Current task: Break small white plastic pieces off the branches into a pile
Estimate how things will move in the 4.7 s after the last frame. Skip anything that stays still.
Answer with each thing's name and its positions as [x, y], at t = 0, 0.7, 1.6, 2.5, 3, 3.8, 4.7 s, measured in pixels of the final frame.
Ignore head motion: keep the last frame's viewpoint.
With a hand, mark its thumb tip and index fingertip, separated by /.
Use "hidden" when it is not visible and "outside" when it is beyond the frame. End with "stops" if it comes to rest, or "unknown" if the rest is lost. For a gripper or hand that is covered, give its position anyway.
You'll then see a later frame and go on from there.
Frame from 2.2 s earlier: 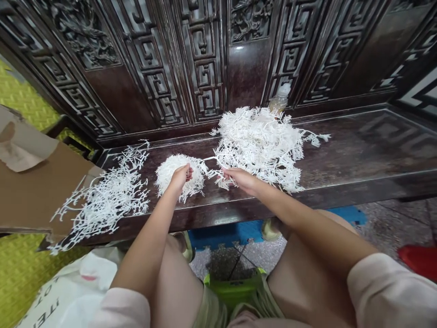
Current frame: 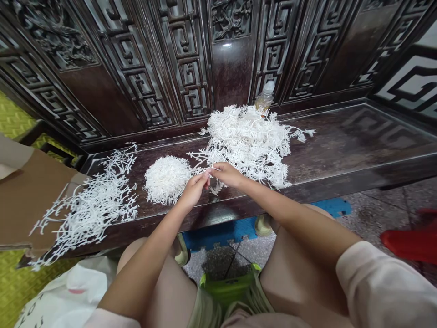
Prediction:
white plastic branch: [210, 170] [224, 161] [203, 174] [204, 177] [237, 154] [213, 169] [208, 182]
left hand: [209, 172]/[208, 184] [190, 170]/[191, 181] unknown
right hand: [207, 170]/[212, 178] [225, 158]/[231, 164] [209, 170]/[213, 175] [212, 167]/[214, 173] [231, 152]/[230, 157] [212, 168]/[212, 171] [210, 171]/[212, 173]

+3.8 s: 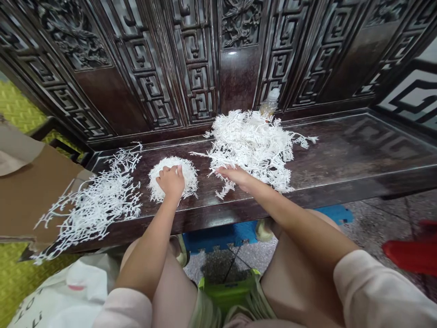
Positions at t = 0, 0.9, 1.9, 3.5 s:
white plastic branch: [217, 170] [212, 183] [222, 174] [230, 174]
left hand: [179, 167]/[176, 167] [214, 176]/[212, 184] [179, 169]/[175, 164] [227, 185]/[225, 176]
right hand: [216, 169]/[216, 173] [214, 172]/[216, 174] [218, 169]/[217, 175] [229, 153]/[218, 163]

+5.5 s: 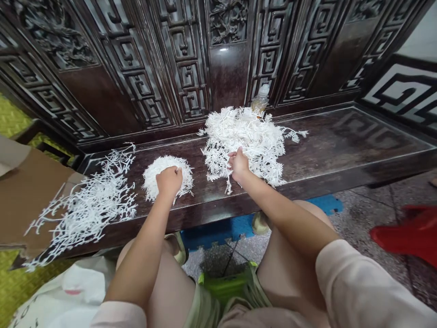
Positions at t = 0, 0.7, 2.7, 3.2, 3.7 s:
white plastic branch: [231, 164] [236, 161] [247, 159] [254, 152] [234, 163]
left hand: [181, 168]/[180, 176] [169, 172]/[164, 170] [236, 186]/[237, 202] [256, 207]/[249, 226] [209, 176]/[214, 183]
right hand: [241, 145]/[230, 154] [247, 141]/[236, 150] [260, 138]/[244, 146] [278, 136]/[265, 140] [243, 141]/[234, 152]

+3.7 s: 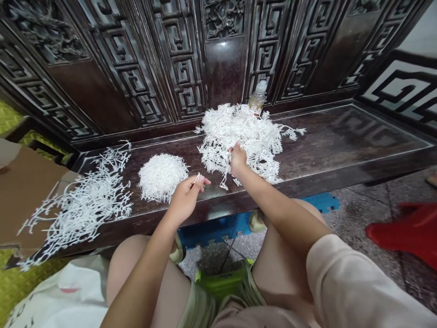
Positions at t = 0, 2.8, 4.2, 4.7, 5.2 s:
white plastic branch: [229, 161] [247, 152] [228, 162] [222, 166] [207, 167]
left hand: [202, 176]/[208, 183] [182, 169]/[183, 175] [191, 188]/[193, 183] [207, 177]/[206, 174] [197, 169]/[195, 173]
right hand: [239, 140]/[230, 150] [253, 138]/[248, 142] [232, 142]/[227, 151] [227, 139]/[221, 148] [209, 158]/[206, 163]

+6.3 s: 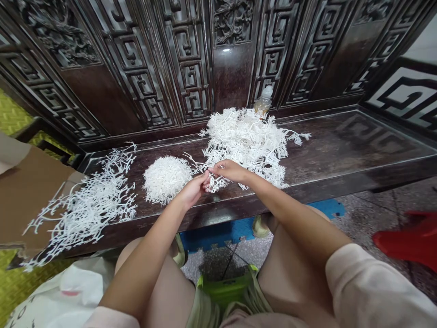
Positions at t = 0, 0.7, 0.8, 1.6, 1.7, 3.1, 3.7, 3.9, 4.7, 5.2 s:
white plastic branch: [210, 173] [217, 160] [213, 166] [214, 172] [213, 172] [223, 161] [218, 167] [217, 169] [217, 170] [220, 166]
left hand: [210, 170]/[208, 183] [179, 172]/[177, 180] [172, 177]/[172, 178] [208, 169]/[217, 183] [203, 165]/[216, 181] [184, 170]/[183, 180] [192, 169]/[191, 168] [212, 175]/[216, 186] [208, 178]/[208, 185] [214, 184]/[215, 194]
right hand: [209, 169]/[215, 176] [222, 153]/[226, 164] [216, 159]/[221, 168] [212, 164]/[218, 173] [212, 165]/[218, 174] [227, 151]/[231, 160] [219, 157]/[223, 166] [216, 159]/[221, 168] [217, 157]/[221, 168] [229, 153]/[230, 159]

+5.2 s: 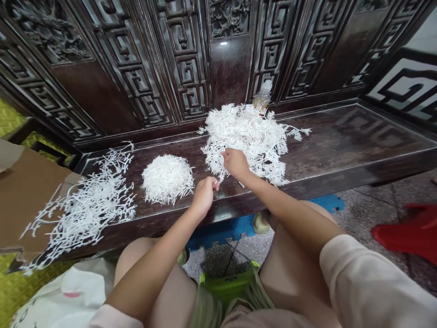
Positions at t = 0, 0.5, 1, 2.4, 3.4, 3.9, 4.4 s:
white plastic branch: [220, 164] [219, 161] [217, 163] [245, 157] [219, 166] [219, 170] [217, 170]
left hand: [214, 182]/[215, 192] [173, 168]/[177, 169] [212, 179]/[209, 171] [248, 200]/[240, 216] [219, 181]/[214, 168] [216, 172]/[216, 171] [215, 171]/[219, 174]
right hand: [229, 150]/[230, 156] [224, 151]/[227, 160] [222, 154]/[223, 158] [249, 146]/[246, 146] [224, 156]/[222, 161] [221, 159]/[220, 163] [220, 160]/[219, 165]

